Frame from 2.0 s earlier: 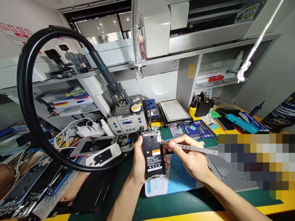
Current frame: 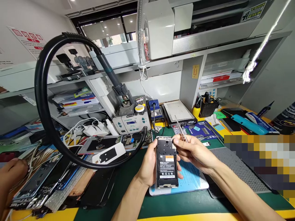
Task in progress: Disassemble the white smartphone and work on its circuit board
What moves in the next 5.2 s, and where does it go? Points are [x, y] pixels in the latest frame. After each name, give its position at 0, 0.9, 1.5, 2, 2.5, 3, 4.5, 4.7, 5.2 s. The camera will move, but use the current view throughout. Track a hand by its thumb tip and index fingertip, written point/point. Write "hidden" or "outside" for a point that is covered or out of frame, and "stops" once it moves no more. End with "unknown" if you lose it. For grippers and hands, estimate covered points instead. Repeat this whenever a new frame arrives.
opened smartphone with battery: [166, 162] [168, 162] [162, 151] [171, 168] [172, 171] [173, 174] [157, 147] [156, 145] [153, 144]
metal tweezers: [182, 132] [183, 129] [188, 137] [180, 139] [180, 139] [179, 136] [195, 146] [195, 146] [206, 167]
black inner phone frame cover: [166, 156] [167, 156] [159, 148] [169, 162] [170, 165] [172, 168] [154, 145] [154, 143] [151, 143]
left hand: [156, 139]/[179, 152] [156, 139]/[175, 149] [151, 140]/[158, 135] [159, 152]/[171, 146] [161, 154]/[171, 148] [164, 156]/[179, 156] [150, 146]/[152, 136] [150, 146]/[149, 135] [149, 146]/[144, 134]
right hand: [174, 138]/[177, 146] [179, 130]/[176, 136] [183, 131]/[180, 142] [177, 143]/[168, 135] [178, 144]/[174, 146] [181, 151]/[178, 147] [181, 144]/[184, 153] [181, 143]/[183, 153] [177, 158]/[177, 161]

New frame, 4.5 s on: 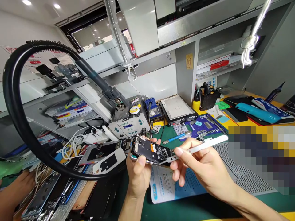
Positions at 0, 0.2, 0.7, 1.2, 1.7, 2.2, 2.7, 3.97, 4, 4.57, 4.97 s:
opened smartphone with battery: [152, 153] [151, 152] [148, 150] [148, 149] [151, 151] [150, 149] [149, 150] [148, 162] [148, 162] [142, 154] [140, 154]
metal tweezers: [194, 150] [193, 150] [207, 175] [183, 186] [195, 151] [178, 184] [167, 176] [202, 154] [202, 154] [209, 170] [204, 171]
black inner phone frame cover: [149, 151] [148, 150] [145, 149] [144, 148] [147, 150] [147, 148] [146, 148] [144, 159] [144, 159] [138, 152] [136, 151]
left hand: [143, 154]/[147, 141] [144, 154]/[143, 141] [143, 153]/[138, 140] [140, 152]/[137, 141] [144, 154]/[144, 141] [142, 150]/[138, 140] [140, 150]/[137, 140] [127, 161]/[142, 139] [127, 161]/[142, 139] [120, 153]/[134, 139] [116, 151]/[131, 138]
right hand: [177, 149]/[181, 159] [176, 149]/[181, 158] [174, 166]/[173, 170] [170, 179]/[168, 187] [178, 151]/[180, 161] [169, 179]/[164, 179] [167, 184]/[163, 184] [184, 154]/[194, 173] [183, 154]/[194, 174] [188, 169]/[191, 183] [184, 168]/[187, 180]

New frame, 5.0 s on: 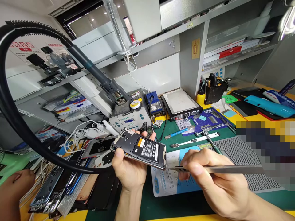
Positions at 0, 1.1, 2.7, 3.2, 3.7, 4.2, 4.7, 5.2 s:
opened smartphone with battery: [141, 149] [141, 161] [140, 158] [140, 158] [139, 158] [136, 158] [139, 156] [140, 156]
metal tweezers: [212, 169] hidden hidden hidden [162, 183] [204, 201] [195, 155] [194, 154]
black inner phone frame cover: [136, 147] [138, 155] [137, 153] [137, 153] [136, 153] [133, 152] [137, 151] [139, 151]
left hand: [116, 147]/[132, 133] [117, 143]/[138, 135] [116, 142]/[135, 132] [115, 143]/[135, 132] [115, 143]/[135, 132] [113, 142]/[134, 133] [120, 138]/[141, 131] [123, 137]/[144, 130]

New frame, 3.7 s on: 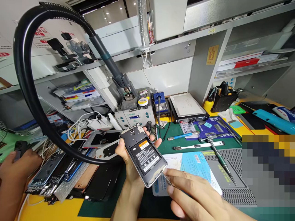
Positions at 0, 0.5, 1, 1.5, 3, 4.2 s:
opened smartphone with battery: [144, 155] [142, 154] [144, 153] [145, 153] [153, 155] [154, 150]
metal tweezers: [170, 182] [216, 205] [206, 159] [205, 159] [180, 144] [177, 145]
black inner phone frame cover: [141, 149] [140, 148] [143, 147] [144, 148] [152, 151] [164, 139]
left hand: [122, 136]/[142, 129] [122, 135]/[142, 129] [128, 133]/[148, 128] [130, 132]/[151, 128] [133, 137]/[158, 136] [136, 132]/[158, 135]
right hand: outside/[168, 194] [189, 185]/[180, 184] [179, 161]/[173, 163] [177, 160]/[172, 165] [167, 159]/[167, 161] [174, 150]/[174, 155]

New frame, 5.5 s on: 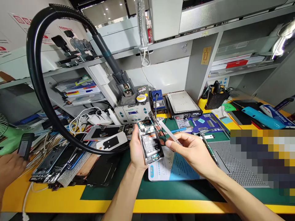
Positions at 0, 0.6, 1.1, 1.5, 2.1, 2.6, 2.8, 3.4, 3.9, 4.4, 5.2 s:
opened smartphone with battery: [150, 142] [146, 143] [146, 142] [146, 142] [148, 142] [151, 143] [151, 142] [130, 173] [128, 180] [119, 185] [122, 180]
metal tweezers: [169, 132] [175, 131] [168, 135] [178, 126] [184, 122] [188, 120] [190, 118] [193, 117] [203, 146] [159, 142] [164, 143]
black inner phone frame cover: [159, 130] [144, 145] [144, 144] [154, 129] [164, 115] [167, 113] [167, 112] [168, 117] [171, 144] [149, 147] [152, 146]
left hand: [139, 124]/[155, 121] [137, 125]/[152, 120] [137, 124]/[155, 122] [136, 123]/[153, 120] [136, 123]/[156, 121] [142, 124]/[160, 128] [141, 126]/[156, 128] [126, 165]/[134, 156] [122, 178]/[132, 165] [114, 180]/[121, 169] [119, 176]/[125, 166]
right hand: [166, 142]/[167, 144] [166, 143]/[167, 143] [161, 147]/[162, 154] [170, 135]/[177, 143] [175, 130]/[176, 134] [178, 126]/[179, 130] [179, 126]/[180, 128] [182, 121]/[178, 119] [188, 153]/[189, 160] [154, 150]/[155, 146] [162, 148]/[166, 154]

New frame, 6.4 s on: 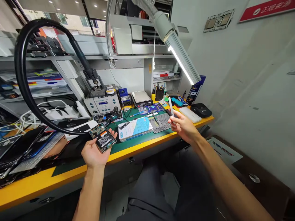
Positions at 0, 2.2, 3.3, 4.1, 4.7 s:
opened smartphone with battery: [102, 138] [107, 136] [105, 125] [117, 110] [116, 110]
metal tweezers: [171, 110] [127, 100] hidden [136, 97] [135, 101]
left hand: [97, 138]/[104, 129] [110, 130]/[115, 126] [100, 121]/[110, 117] [111, 107]/[121, 106] [110, 109]/[120, 106]
right hand: [170, 116]/[168, 110] [93, 137]/[94, 132] unknown

